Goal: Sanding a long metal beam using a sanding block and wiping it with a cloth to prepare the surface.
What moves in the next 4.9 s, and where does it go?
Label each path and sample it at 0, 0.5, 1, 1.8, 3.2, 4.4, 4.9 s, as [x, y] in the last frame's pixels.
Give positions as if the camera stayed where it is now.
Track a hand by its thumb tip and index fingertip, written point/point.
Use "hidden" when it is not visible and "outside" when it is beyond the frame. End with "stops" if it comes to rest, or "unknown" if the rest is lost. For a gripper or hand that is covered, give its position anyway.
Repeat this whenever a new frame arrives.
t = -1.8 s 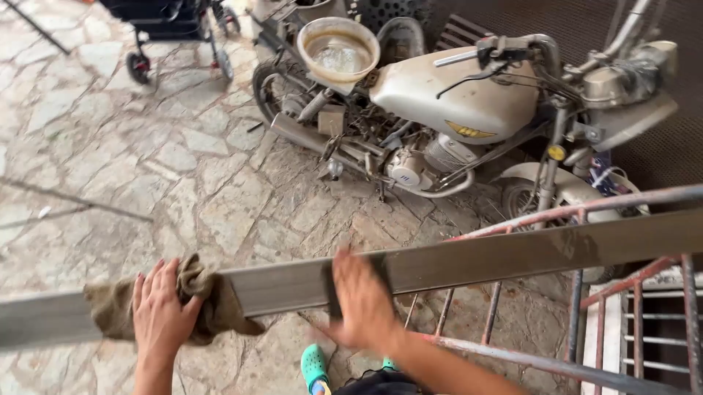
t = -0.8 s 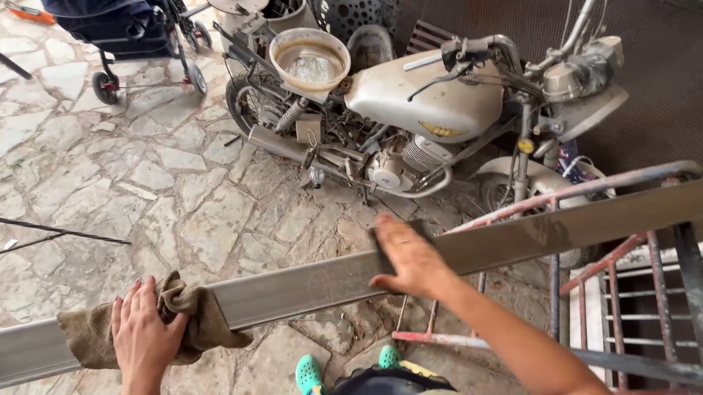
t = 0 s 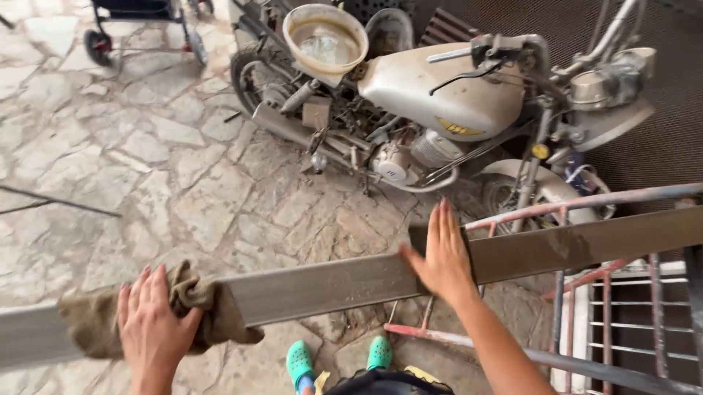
black sandpaper sheet: [440, 256] [412, 245] [381, 275] [310, 302] [424, 258] [403, 258] [365, 280]
right hand: [399, 246]/[437, 206] [358, 239]/[396, 201] [326, 294]/[355, 230] [263, 356]/[273, 275] [368, 253]/[404, 211] [349, 256]/[386, 217] [313, 302]/[344, 239]

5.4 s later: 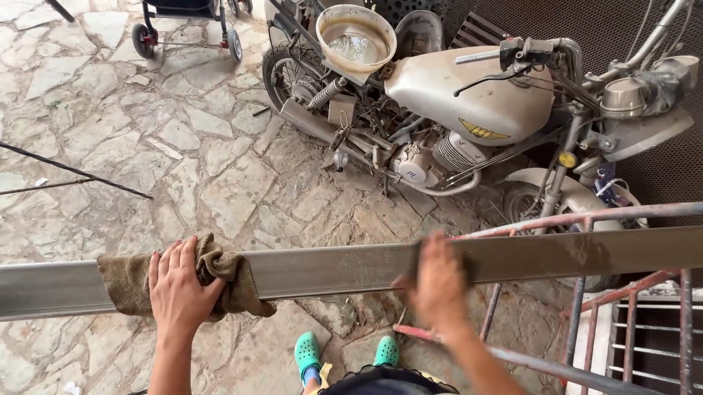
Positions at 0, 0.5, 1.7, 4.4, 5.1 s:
black sandpaper sheet: [442, 267] [443, 248] [501, 258] hidden [81, 229]
green plastic cup: hidden hidden hidden outside [6, 283]
olive-brown cloth: [187, 281] [190, 279] [216, 282] [118, 306] [118, 306]
left hand: [227, 275]/[193, 237] [221, 271]/[191, 236] [246, 263]/[220, 232] [62, 260]/outside [94, 288]/outside
right hand: [402, 273]/[430, 232] [395, 240]/[434, 202] [457, 258]/[484, 218] unknown

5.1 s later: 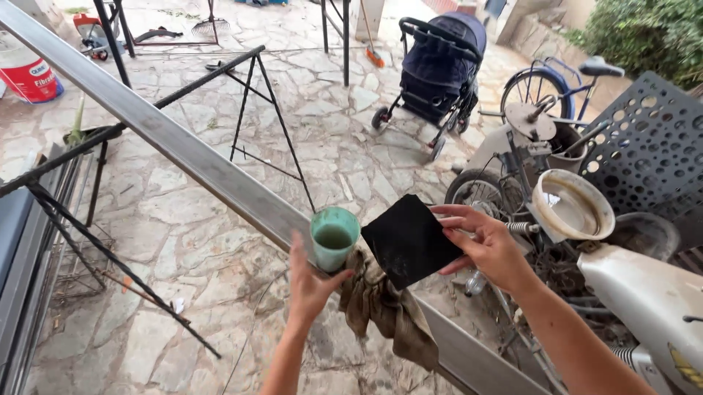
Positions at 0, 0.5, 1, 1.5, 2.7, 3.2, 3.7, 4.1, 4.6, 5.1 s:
black sandpaper sheet: [411, 241] [405, 313] [381, 242] [336, 232] [422, 196] outside outside outside outside outside
olive-brown cloth: [384, 307] [384, 307] [384, 307] [384, 307] [384, 307] [399, 300] [396, 298] [385, 301] [374, 302] [383, 304]
left hand: [351, 273]/[301, 231] [373, 322]/[374, 305] [337, 321]/[332, 292] [326, 355]/[324, 337] [329, 364]/[331, 346] [393, 316]/[400, 301] [407, 291]/[401, 268] [407, 296]/[396, 272] [406, 286]/[386, 269] [418, 309]/[399, 284]
right hand: [447, 237]/[433, 214] [450, 302]/[432, 273] [429, 221]/[421, 226] [345, 220]/[338, 232] [447, 187]/[435, 175] outside outside outside outside/[566, 390] outside

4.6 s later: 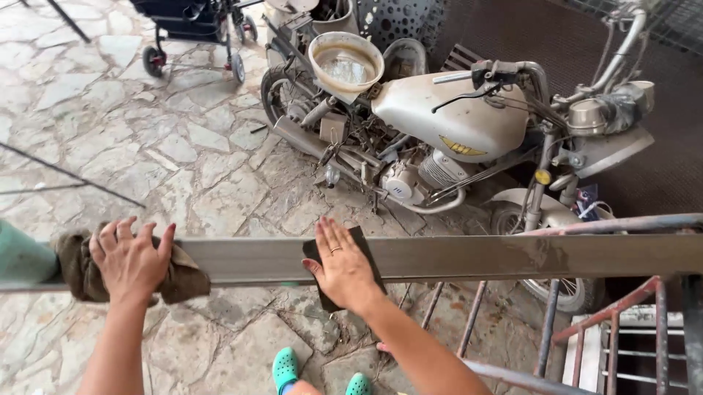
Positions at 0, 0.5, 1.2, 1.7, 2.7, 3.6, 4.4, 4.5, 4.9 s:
black sandpaper sheet: [343, 267] [388, 247] [369, 250] [332, 240] [289, 266] [282, 257] [232, 268] [257, 264] [231, 267]
left hand: [174, 226]/[155, 222] [196, 239]/[176, 228] [198, 242]/[184, 230] [196, 242]/[181, 231] [190, 238]/[178, 230] stops
right hand: [312, 255]/[326, 220] [371, 234]/[394, 215] [318, 246]/[363, 209] [293, 233]/[326, 200] [263, 276]/[296, 226] [234, 276]/[273, 226] [181, 313]/[205, 236] [215, 299]/[251, 232] [188, 300]/[212, 238]

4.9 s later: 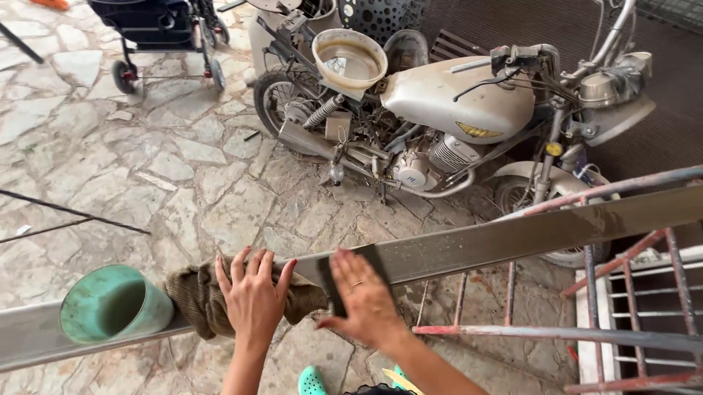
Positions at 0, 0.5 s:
black sandpaper sheet: [354, 283] [405, 267]
right hand: [315, 323]/[332, 258] [374, 281]/[393, 232]

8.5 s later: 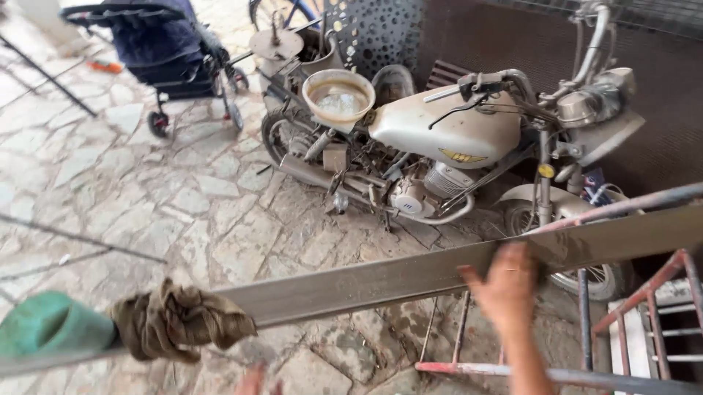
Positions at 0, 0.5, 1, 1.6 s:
black sandpaper sheet: [511, 267] [510, 265] [430, 280] [367, 296]
left hand: [278, 376]/[265, 358] [212, 291]/[193, 274] [216, 293]/[199, 277] [222, 292]/[207, 276]
right hand: [459, 268]/[507, 243] [466, 258]/[504, 233] [392, 306]/[411, 252] [342, 354]/[342, 279]

